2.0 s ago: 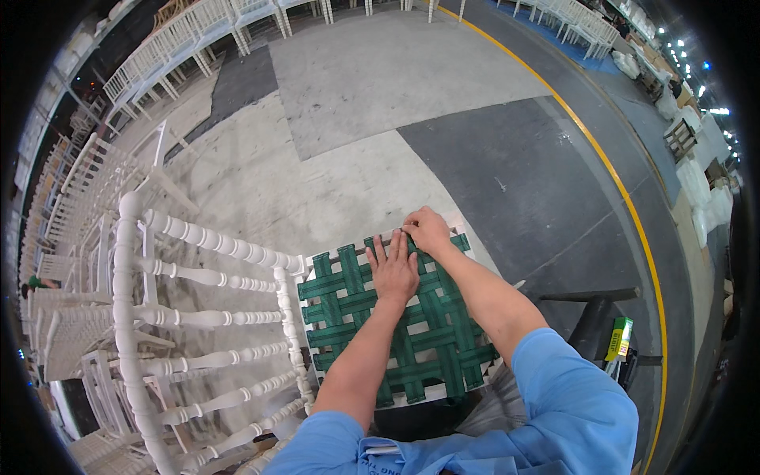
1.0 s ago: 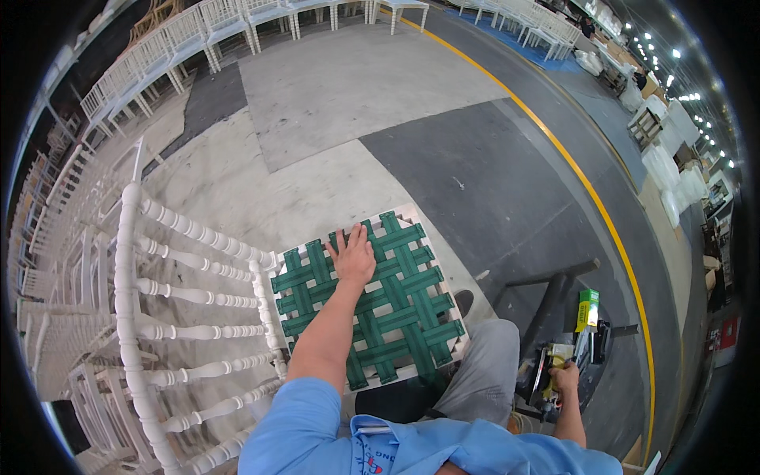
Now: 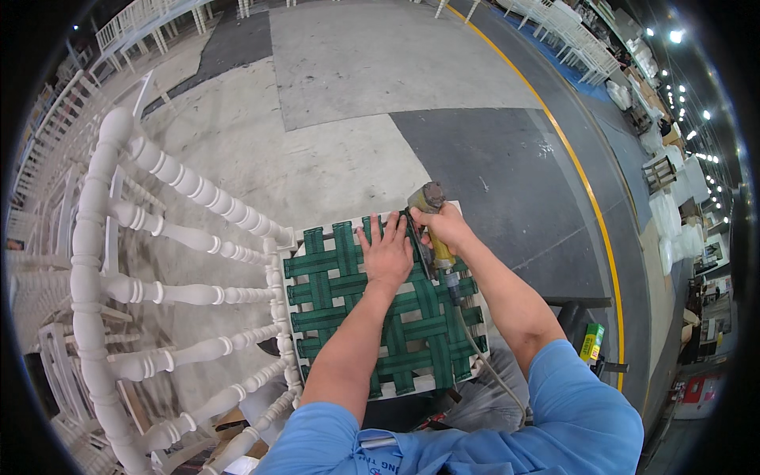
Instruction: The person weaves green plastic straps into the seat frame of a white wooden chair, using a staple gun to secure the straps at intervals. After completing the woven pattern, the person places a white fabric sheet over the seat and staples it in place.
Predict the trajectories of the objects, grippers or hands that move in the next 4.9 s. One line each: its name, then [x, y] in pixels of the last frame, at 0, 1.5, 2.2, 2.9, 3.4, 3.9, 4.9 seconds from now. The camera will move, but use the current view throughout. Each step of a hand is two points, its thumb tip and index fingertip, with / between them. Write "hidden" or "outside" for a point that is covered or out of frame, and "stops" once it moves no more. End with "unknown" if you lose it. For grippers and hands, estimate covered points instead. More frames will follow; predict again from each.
white wooden chair with green woven seat: [327, 303] [327, 303] [327, 303] [325, 288] [334, 284] stops
yellow pneumatic staple gun: [436, 232] [464, 242] [556, 390] [550, 406] stops
long green webbing strap: [425, 297] [429, 305] [418, 352] [418, 352] [419, 367] [407, 353] [393, 368]
left hand: [407, 238]/[402, 214] [404, 239]/[404, 229] [406, 366]/[401, 370] [402, 348]/[397, 343] [436, 391]/[436, 388] [412, 384]/[414, 386] unknown
right hand: [411, 211]/[416, 215] [442, 218]/[444, 221] [562, 368]/[551, 373] [552, 373]/[554, 362] [439, 373]/[432, 378] [415, 372]/[422, 372] [406, 343]/[404, 339]

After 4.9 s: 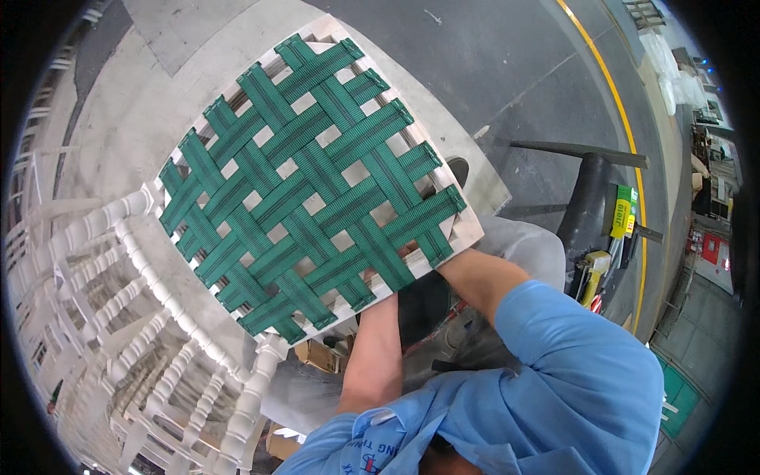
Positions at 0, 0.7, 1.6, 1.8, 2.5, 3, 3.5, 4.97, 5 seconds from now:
yellow pneumatic staple gun: [591, 275] [588, 277] [459, 309] [449, 306] [448, 326] [501, 339] [457, 316] [607, 315] [604, 305]
long green webbing strap: [386, 261] hidden hidden hidden hidden [417, 263] [385, 251] [362, 291] [356, 293]
right hand: [385, 232]/[384, 225] [583, 284]/[595, 273] [427, 305]/[430, 282] [422, 302]/[429, 279] [420, 315]/[427, 295] [472, 304]/[471, 293] [421, 293]/[426, 276] [602, 277]/[591, 270] [598, 274]/[586, 267]

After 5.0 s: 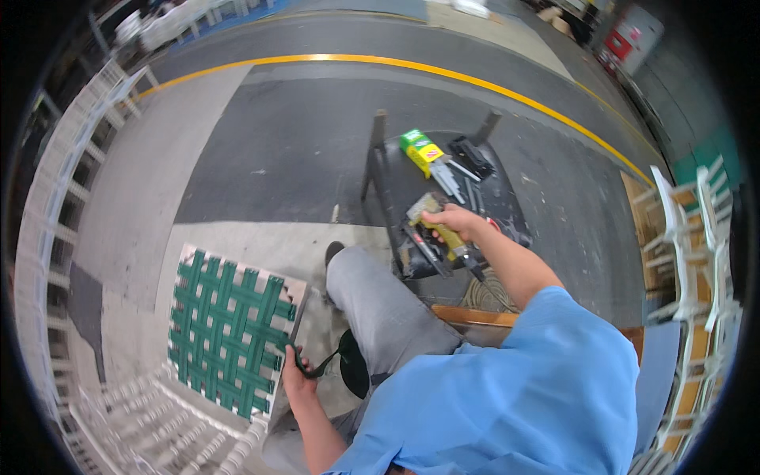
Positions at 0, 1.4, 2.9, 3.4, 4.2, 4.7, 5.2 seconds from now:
white wooden chair with green woven seat: [220, 350] [206, 370] [210, 382] stops
yellow pneumatic staple gun: [437, 226] hidden [396, 232] stops
red-handled scissors: [490, 223] [290, 323] [468, 229] [468, 229] [468, 229] [468, 229] hidden
long green webbing strap: [306, 368] [277, 364] [279, 398] [260, 412] [247, 447] [275, 398] [253, 383]
left hand: [286, 343]/[298, 345] [259, 351]/[267, 349] [261, 397]/[260, 390] [229, 432]/[227, 421] outside [213, 408]/[212, 396] [223, 389]/[215, 385]
right hand: [419, 214]/[422, 218] [301, 323]/[283, 321] [267, 315]/[271, 302] [292, 371]/[281, 358] [284, 405]/[294, 413] [338, 385]/[343, 381] [280, 384]/[283, 381]

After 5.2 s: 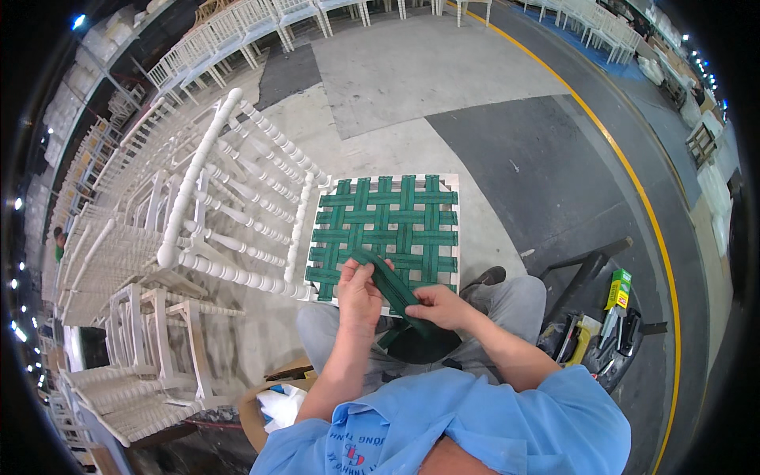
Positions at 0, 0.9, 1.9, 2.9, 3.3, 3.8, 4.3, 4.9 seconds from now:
long green webbing strap: [393, 287] [425, 271] [389, 247] [371, 254] [374, 250] [372, 241] [372, 238] [392, 258]
left hand: [370, 262]/[366, 252] [383, 238]/[380, 239] [324, 181]/[330, 189] [325, 221]/[330, 222] [347, 242]/[339, 230] [335, 232]/[336, 231] [342, 210]/[334, 198] [341, 200]/[335, 188]
right hand: [408, 312]/[408, 311] [381, 244]/[374, 250] [427, 248]/[423, 242] [339, 218]/[332, 209] [354, 228]/[351, 223] [344, 207]/[346, 206] [334, 194]/[337, 189] [571, 288]/[573, 288]

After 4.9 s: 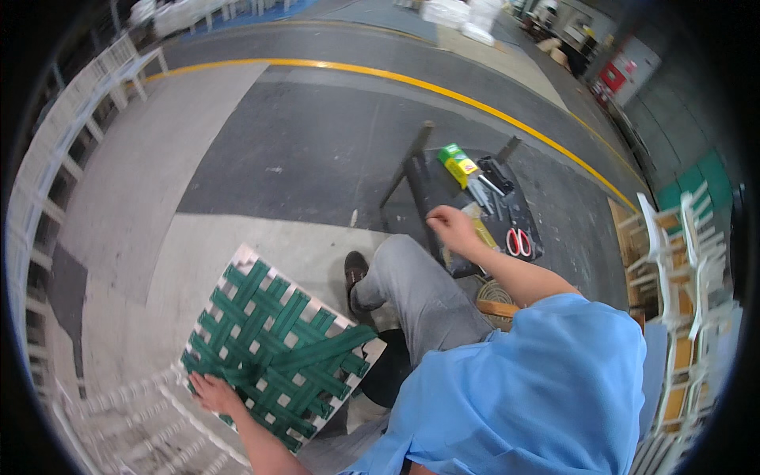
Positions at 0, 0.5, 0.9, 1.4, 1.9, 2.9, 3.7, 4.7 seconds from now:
white wooden chair with green woven seat: [255, 368] [255, 368] [255, 368] [255, 368] [255, 368] [255, 368] [255, 368] [212, 388]
yellow pneumatic staple gun: [477, 229] [466, 218] [191, 351] [177, 390] [180, 388] [185, 380] [450, 182] [460, 229]
long green webbing strap: [285, 360] [282, 359] [274, 364] [270, 363] [272, 365] [267, 364] [266, 360] [264, 353]
left hand: [203, 372]/[188, 369] [207, 375]/[189, 372] [208, 377]/[191, 375] [208, 374]/[191, 374] [207, 376]/[195, 374] [205, 380]/[206, 374] [182, 395]/[182, 388] [297, 377]/[296, 369]
right hand: [429, 220]/[430, 217] [471, 221]/[464, 196] [215, 296]/[217, 282] [177, 378]/[185, 371] [180, 379]/[186, 371] [185, 383]/[189, 373] [421, 166]/[426, 167] [318, 342]/[320, 325]

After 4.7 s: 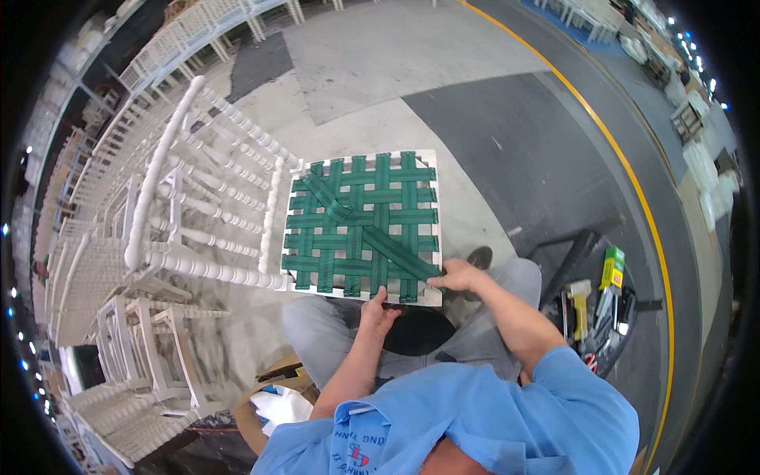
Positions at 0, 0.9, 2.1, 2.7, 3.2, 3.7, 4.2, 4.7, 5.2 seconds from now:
yellow pneumatic staple gun: [577, 309] [577, 309] [577, 309] [577, 309] [577, 309] [572, 325] [468, 294] [423, 287] [418, 291]
long green webbing strap: [386, 246] [392, 265] [389, 267] [376, 260] [376, 271] [377, 260] [387, 254] [386, 249] [382, 249]
left hand: [383, 283]/[387, 279] [415, 283]/[431, 284] [355, 271]/[362, 284] [421, 302]/[411, 309] [411, 293]/[399, 309] [413, 291]/[401, 304] [424, 292]/[414, 302] stops
right hand: [427, 281]/[437, 275] [454, 288]/[461, 293] [432, 312]/[435, 326] [413, 302]/[412, 304] [486, 293]/[489, 283] [565, 329]/[576, 317] [453, 284]/[457, 282] [408, 282]/[416, 276] [402, 286]/[409, 279]

